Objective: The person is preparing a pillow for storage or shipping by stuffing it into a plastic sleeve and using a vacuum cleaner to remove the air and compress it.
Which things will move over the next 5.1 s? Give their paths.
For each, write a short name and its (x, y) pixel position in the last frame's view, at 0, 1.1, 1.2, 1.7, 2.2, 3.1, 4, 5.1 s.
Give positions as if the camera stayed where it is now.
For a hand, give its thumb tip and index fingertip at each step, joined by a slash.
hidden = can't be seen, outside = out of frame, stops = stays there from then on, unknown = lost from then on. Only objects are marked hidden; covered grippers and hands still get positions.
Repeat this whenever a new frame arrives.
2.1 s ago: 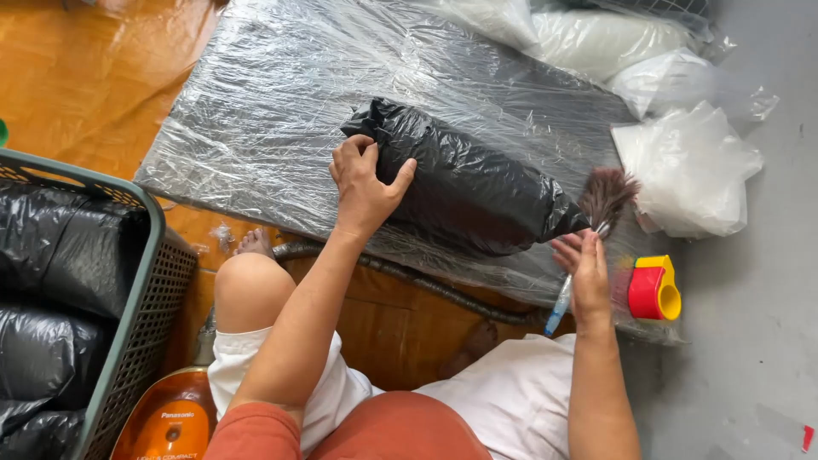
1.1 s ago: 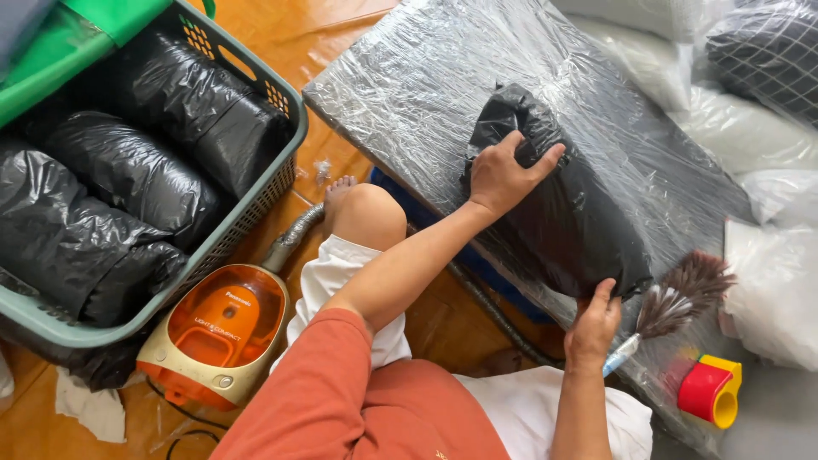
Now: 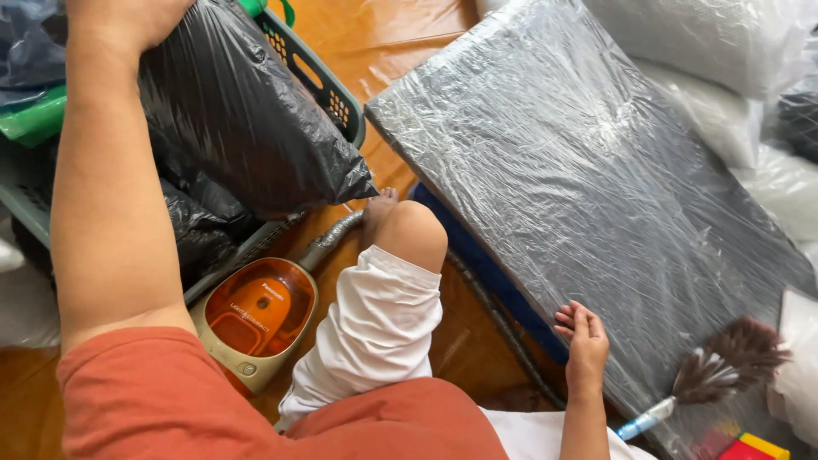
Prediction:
black plastic-wrapped roll: (243, 112) (249, 128) (249, 130) (216, 100) (228, 118) stops
right hand: (582, 312)/(573, 304) (584, 315)/(582, 317) (585, 313)/(582, 314) (580, 308)/(577, 309) (630, 336)/(631, 327) (601, 354)/(608, 353) (633, 302)/(643, 300) unknown

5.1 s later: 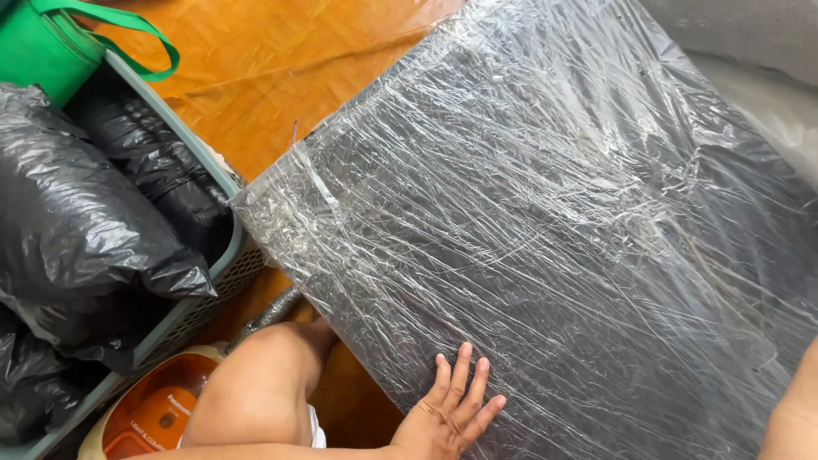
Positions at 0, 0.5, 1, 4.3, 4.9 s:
white pillow in clear plastic sleeve: (741, 31) (815, 100) outside (503, 410) outside
left hand: (456, 431)/(493, 398) outside/(504, 417) outside/(494, 425) unknown

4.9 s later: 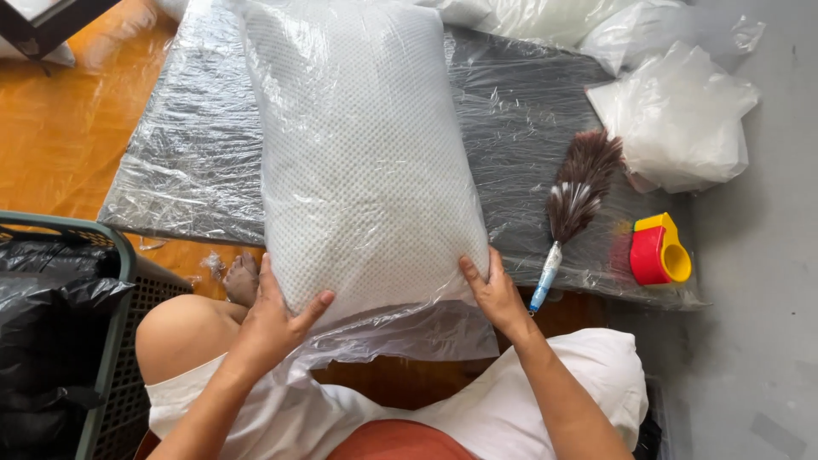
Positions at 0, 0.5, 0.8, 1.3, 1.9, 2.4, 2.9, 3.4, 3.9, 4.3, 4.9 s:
white pillow in clear plastic sleeve: (364, 153) (401, 122) (392, 120) (397, 133) (386, 124) (357, 147) (372, 136) (360, 136) (346, 129) (352, 129) (347, 122)
brown feather duster: (571, 207) (571, 207) (571, 207) (571, 207) (570, 190) (441, 135) (309, 313) (334, 182) (416, 139) (447, 93) (464, 36)
left hand: (327, 289)/(266, 254) (350, 208)/(308, 168) (326, 205)/(255, 171) (285, 239)/(259, 195) (358, 268)/(364, 283) (339, 296)/(355, 305) (289, 289)/(305, 285) (322, 305)/(333, 303) (154, 243)/(152, 241) (370, 239)/(327, 168) (358, 245)/(330, 187)
right hand: (458, 255)/(474, 245) (482, 246)/(499, 216) (443, 262)/(474, 238) (500, 280)/(499, 259) (547, 260)/(571, 248) (509, 246)/(514, 215) (463, 296)/(444, 261) (467, 226)/(461, 198) (504, 215)/(504, 189) (525, 182)/(531, 157) (532, 129)/(538, 116)

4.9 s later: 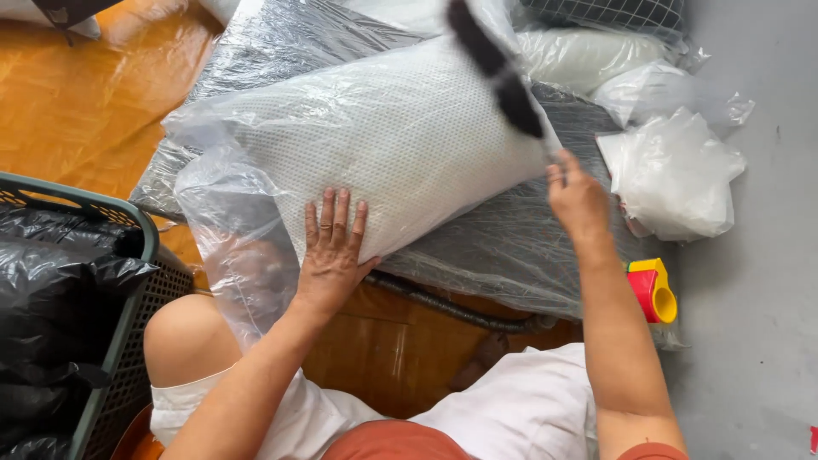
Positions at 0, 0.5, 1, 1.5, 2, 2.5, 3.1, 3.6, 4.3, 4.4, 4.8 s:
white pillow in clear plastic sleeve: (383, 143) (391, 138) (366, 170) (380, 170) (382, 161) (378, 164) (384, 165) (386, 168) (378, 168) (381, 169) (394, 187)
brown feather duster: (506, 83) (592, 85) (601, 193) (573, 199) (560, 198) (560, 197) (563, 197) (563, 201) (559, 203) (562, 203) (441, 261)
left hand: (377, 259)/(362, 201) (311, 222)/(276, 167) (444, 256)/(427, 217) (491, 262)/(487, 245) (493, 246)/(483, 240) (502, 250)/(493, 247) (503, 248)/(498, 249) (490, 271)/(501, 245) (490, 286)/(487, 245) (492, 290)/(501, 240) (426, 343)/(388, 315)
right hand: (551, 172)/(557, 161) (556, 166)/(558, 179) (530, 271)/(529, 281) (493, 283)/(505, 291) (488, 284)/(497, 291) (487, 283)/(495, 290) (486, 284)/(495, 291) (488, 285)/(496, 292) (494, 281)/(496, 291) (511, 278)/(503, 292) (496, 330)/(504, 325)

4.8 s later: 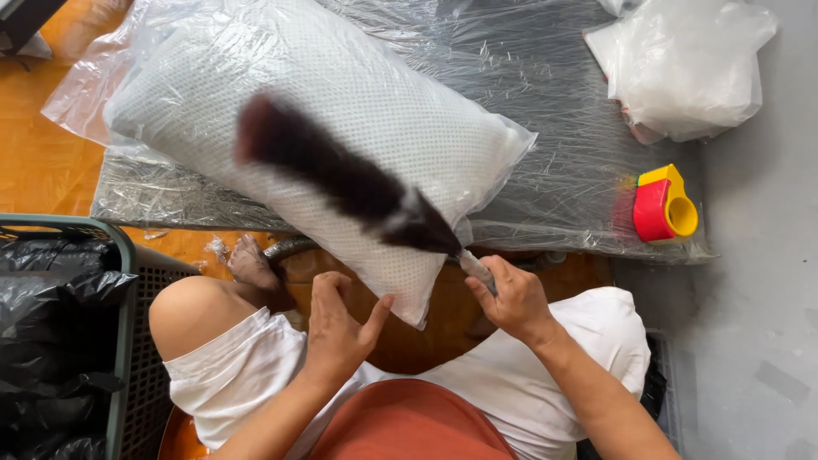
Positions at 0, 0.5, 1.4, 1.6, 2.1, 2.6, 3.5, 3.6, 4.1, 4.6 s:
white pillow in clear plastic sleeve: (320, 141) (314, 151) (325, 178) (333, 202) (324, 215) (308, 164) (313, 179) (301, 184) (307, 174) (306, 172)
brown feather duster: (390, 211) (426, 171) (326, 334) (405, 201) (391, 154) (372, 105) (420, 120) (436, 112) (552, 116) (477, 142)
left hand: (395, 297)/(352, 276) (388, 256)/(341, 240) (228, 249)/(215, 214) (224, 238)/(168, 207) (325, 342)/(306, 346) (320, 272)/(292, 259) (255, 303)/(265, 306) (254, 305)/(264, 309) stops
right hand: (473, 271)/(485, 264) (490, 250)/(502, 235) (434, 358)/(439, 336) (491, 268)/(500, 256) (477, 220)/(490, 206) (410, 244)/(440, 226) (426, 249)/(444, 256) (451, 233)/(454, 246) (528, 197)/(547, 194) (327, 314)/(320, 286)

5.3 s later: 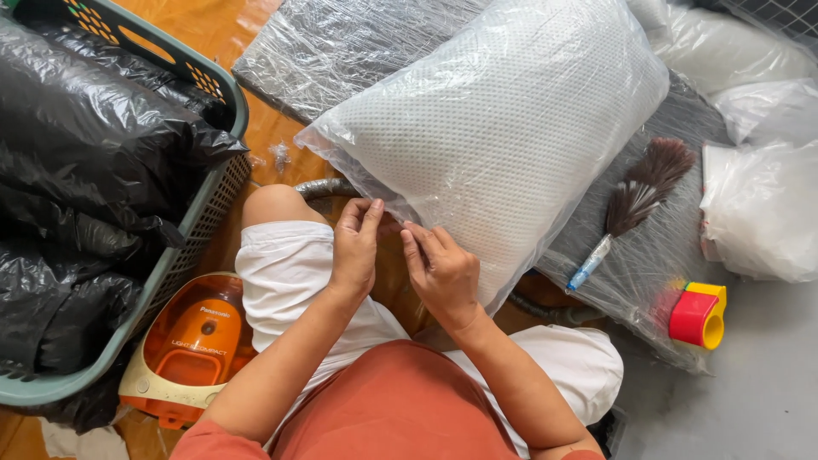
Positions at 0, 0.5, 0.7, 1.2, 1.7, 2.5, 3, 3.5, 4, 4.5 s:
white pillow in clear plastic sleeve: (498, 141) (492, 136) (493, 134) (491, 137) (489, 138) (489, 136) (492, 133) (504, 134) (514, 132) (508, 118)
left hand: (378, 202)/(380, 210) (379, 202)/(383, 208) (377, 211)/(379, 211) (387, 206)/(388, 212) (385, 210)/(384, 215) (398, 211)/(381, 208) (413, 209)/(404, 215) (423, 223)/(393, 197) (457, 217)/(447, 176) (442, 193)/(417, 134)
right hand: (406, 233)/(405, 228) (406, 228)/(407, 220) (408, 227)/(409, 219) (405, 234)/(408, 231) (412, 226)/(420, 222) (410, 230)/(409, 217) (436, 243)/(438, 225) (504, 241)/(558, 221) (500, 240)/(548, 218) (492, 254)/(516, 220)

